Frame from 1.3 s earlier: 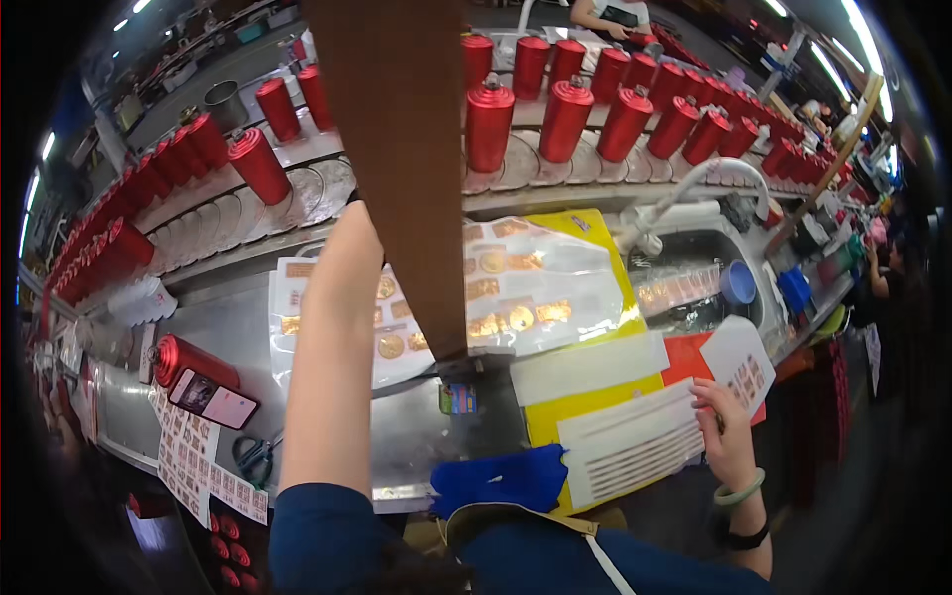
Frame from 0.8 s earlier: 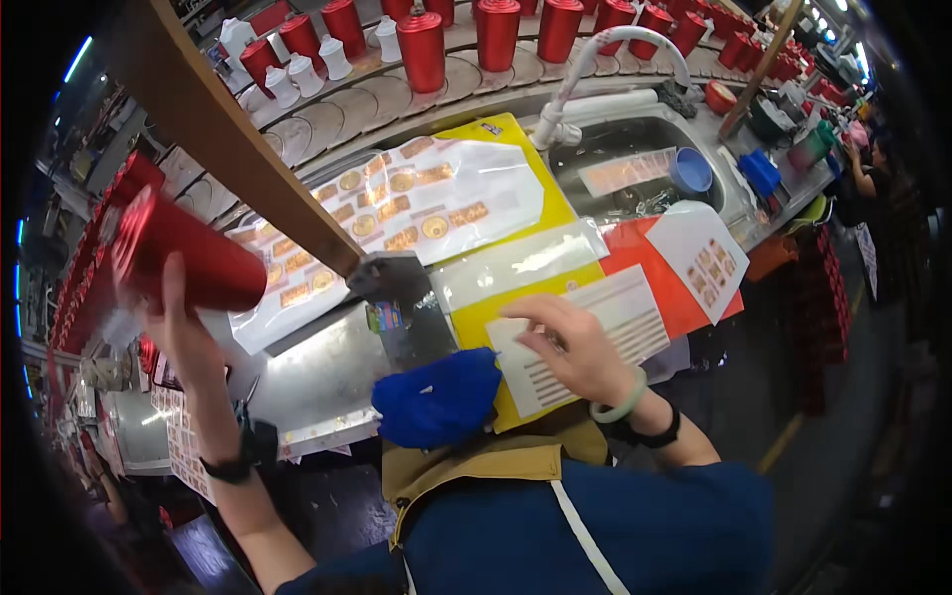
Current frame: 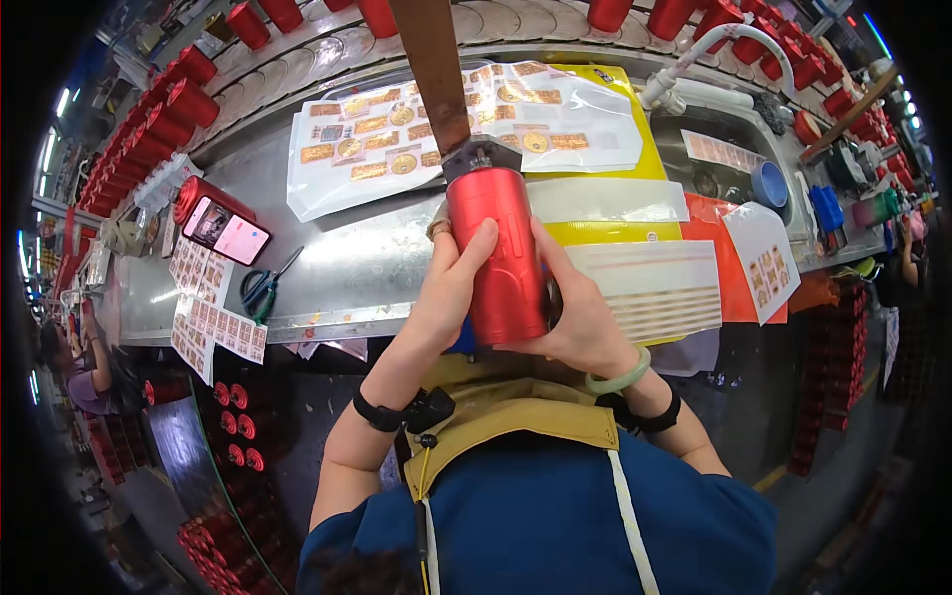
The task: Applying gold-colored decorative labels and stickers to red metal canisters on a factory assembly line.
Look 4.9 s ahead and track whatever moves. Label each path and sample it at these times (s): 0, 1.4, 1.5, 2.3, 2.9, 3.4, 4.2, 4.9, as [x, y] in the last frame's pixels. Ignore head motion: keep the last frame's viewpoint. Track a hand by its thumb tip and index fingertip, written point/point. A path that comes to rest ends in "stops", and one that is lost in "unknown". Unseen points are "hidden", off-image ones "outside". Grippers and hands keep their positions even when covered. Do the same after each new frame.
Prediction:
red metal canister: [498, 256] outside outside outside stops
red metal canister: hidden hidden hidden hidden [628, 118] [679, 206] [710, 323] [595, 307]
red metal canister: hidden [210, 34] [210, 34] [210, 34] [210, 34] [314, 21] [261, 153] [252, 158]
left hand: [488, 219]/[471, 204] [333, 52]/[330, 40] [339, 48]/[336, 36] [323, 126]/[319, 106] [329, 53]/[278, 37] [341, 9]/[299, 4] [270, 124]/[231, 129] [596, 375]/[563, 228]
right hand: [498, 340]/[536, 217] [559, 5]/outside [565, 5]/outside outside [673, 113]/[717, 76] [739, 241]/[764, 176] [756, 363]/[788, 293] [615, 330]/[653, 266]

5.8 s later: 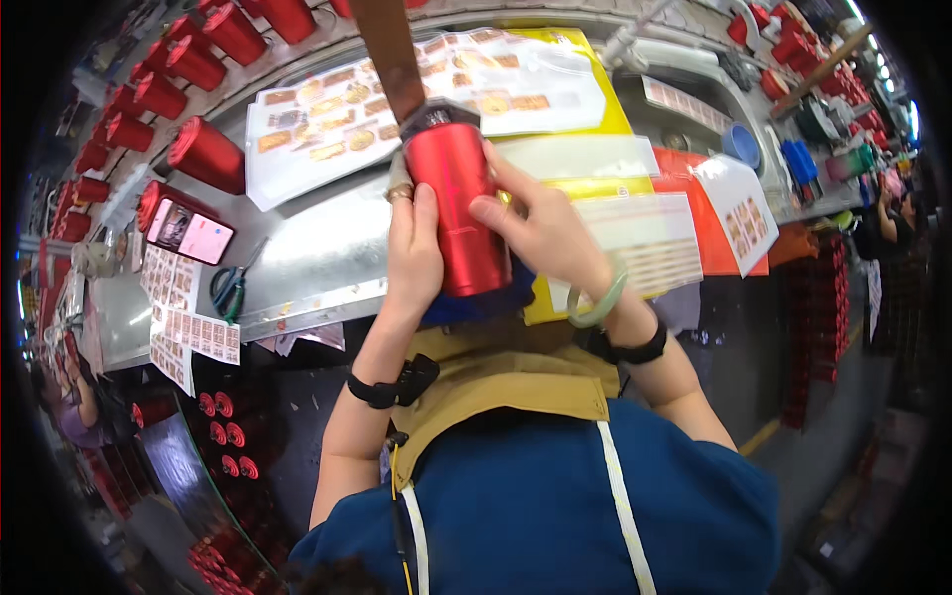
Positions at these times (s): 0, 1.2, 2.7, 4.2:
thin gold strip: hidden [559, 266] [484, 288] [484, 288]
dark flat scraper: hidden [612, 267] [547, 277] [562, 271]
left hand: [426, 186]/[419, 153] [482, 285]/[432, 222] [464, 290]/[419, 233] [461, 287]/[437, 268]
right hand: [490, 196]/[491, 146] [577, 261]/[580, 260] [503, 276]/[512, 275] [522, 273]/[530, 275]

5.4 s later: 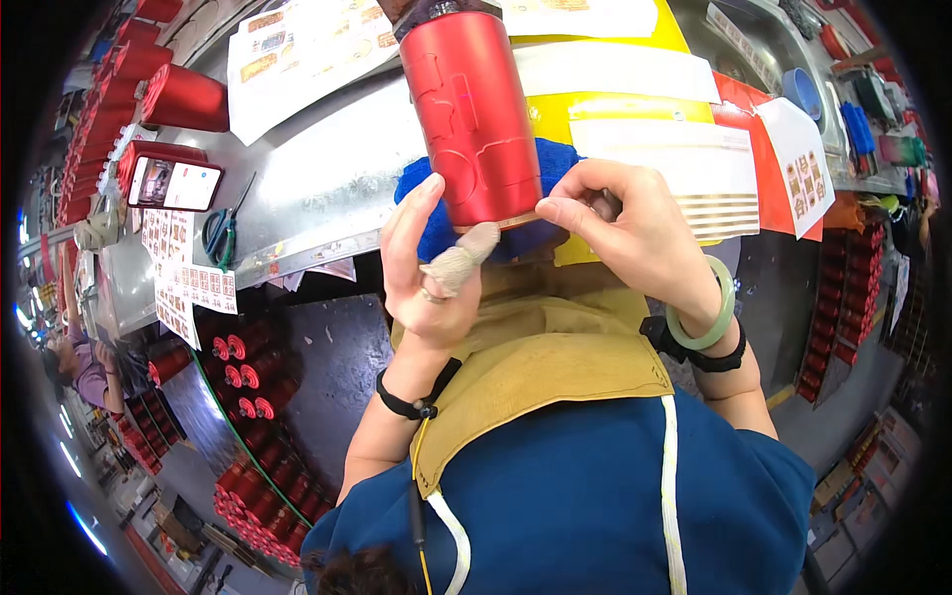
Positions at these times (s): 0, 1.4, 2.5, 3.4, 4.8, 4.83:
dark flat scraper: [602, 204] [600, 205] [592, 206] [582, 215] stops
left hand: [485, 220]/[453, 197] [477, 224]/[435, 189] [480, 224]/[441, 194] [479, 223]/[441, 198] [477, 223]/[458, 195] [477, 222]/[459, 195]
right hand: [551, 207]/[557, 211] [546, 210]/[554, 212] [535, 212]/[547, 212] [576, 198]/[567, 181] [550, 198]/[557, 189] [549, 198]/[557, 189]

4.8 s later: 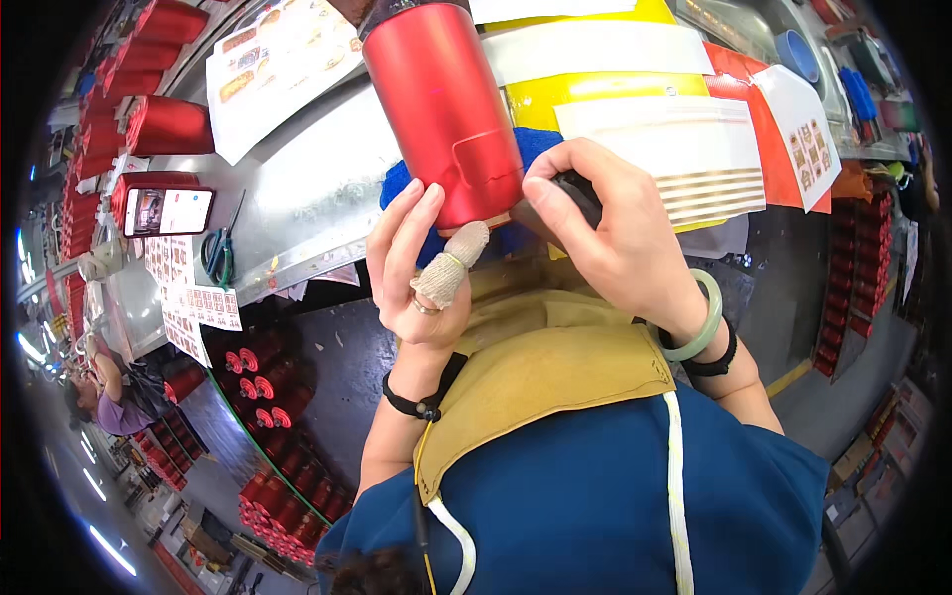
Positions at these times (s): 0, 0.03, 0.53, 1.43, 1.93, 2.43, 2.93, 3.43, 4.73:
thin gold strip: [497, 220] [497, 220] [477, 227] [477, 227] [477, 227] [481, 225] [482, 224] [482, 223] [475, 227]
dark flat scraper: [568, 201] [568, 201] [580, 200] [530, 209] stops
left hand: [464, 222]/[438, 197] [464, 221]/[439, 197] [486, 223]/[458, 202] [467, 208]/[474, 151] [471, 206]/[427, 156] [468, 204]/[432, 151] [475, 204]/[477, 152] [467, 212]/[460, 156] [474, 205]/[439, 164]
right hand: [535, 190]/[543, 180] [535, 191]/[543, 180] [576, 180]/[566, 167] [554, 256]/[533, 240] [551, 252]/[527, 244] [563, 237]/[529, 234] [563, 234]/[532, 232] stops

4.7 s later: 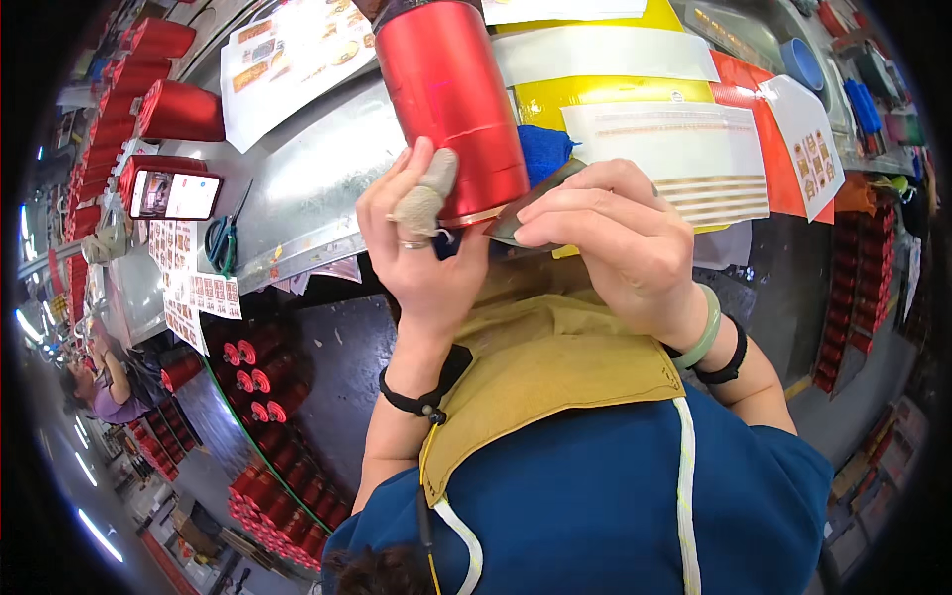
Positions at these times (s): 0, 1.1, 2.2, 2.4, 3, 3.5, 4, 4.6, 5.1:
dark flat scraper: [531, 202] hidden hidden hidden hidden hidden outside [646, 103] [600, 119]
gold medallion label: hidden hidden outside outside outside outside outside [494, 136] [481, 156]
left hand: [479, 200]/[447, 155] [471, 211]/[413, 161] [493, 208]/[420, 132] [483, 212]/[409, 139] [489, 214]/[409, 142] [485, 215]/[408, 135] [535, 4]/outside [341, 157]/[304, 80] [398, 182]/[397, 152]
right hand: [567, 227]/[541, 222] [558, 259]/[530, 259] [607, 12]/outside [632, 9]/outside outside outside outside [579, 145]/[574, 142] [549, 135]/[549, 140]

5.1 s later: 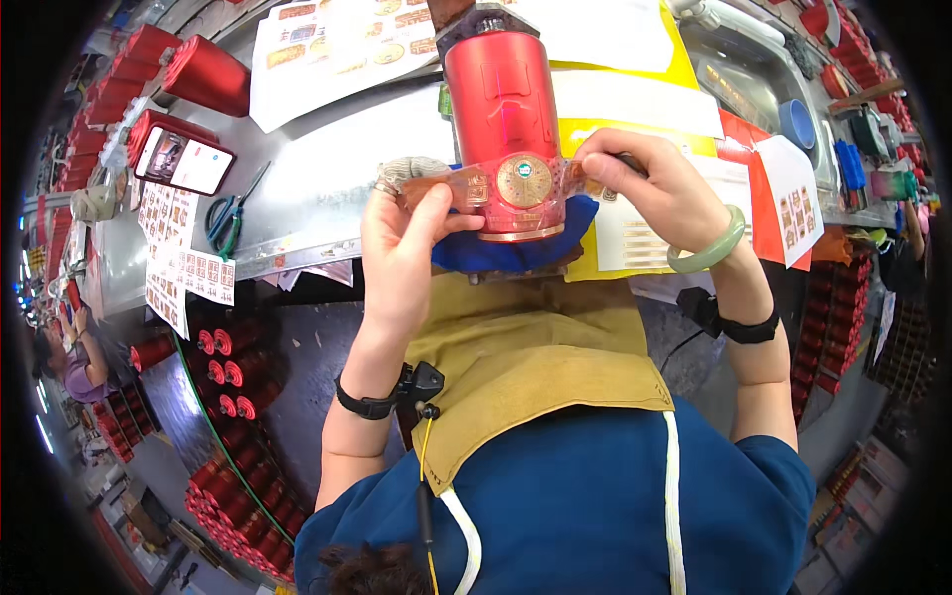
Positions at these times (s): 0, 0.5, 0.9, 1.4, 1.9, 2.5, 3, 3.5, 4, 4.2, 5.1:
left hand: [438, 191]/[440, 162] [465, 190]/[450, 165] [464, 188]/[456, 164] [494, 214]/[453, 155] [466, 192]/[454, 161] [461, 192]/[451, 174] [462, 187]/[452, 164] stops
right hand: [584, 171]/[580, 175] [567, 178]/[572, 179] [567, 180]/[562, 182] [567, 181]/[571, 183] [569, 182]/[572, 186] [568, 177]/[570, 187] [567, 180]/[561, 183] [568, 177]/[560, 179] [564, 177]/[565, 184] [566, 177]/[560, 182] [568, 181]/[568, 182]

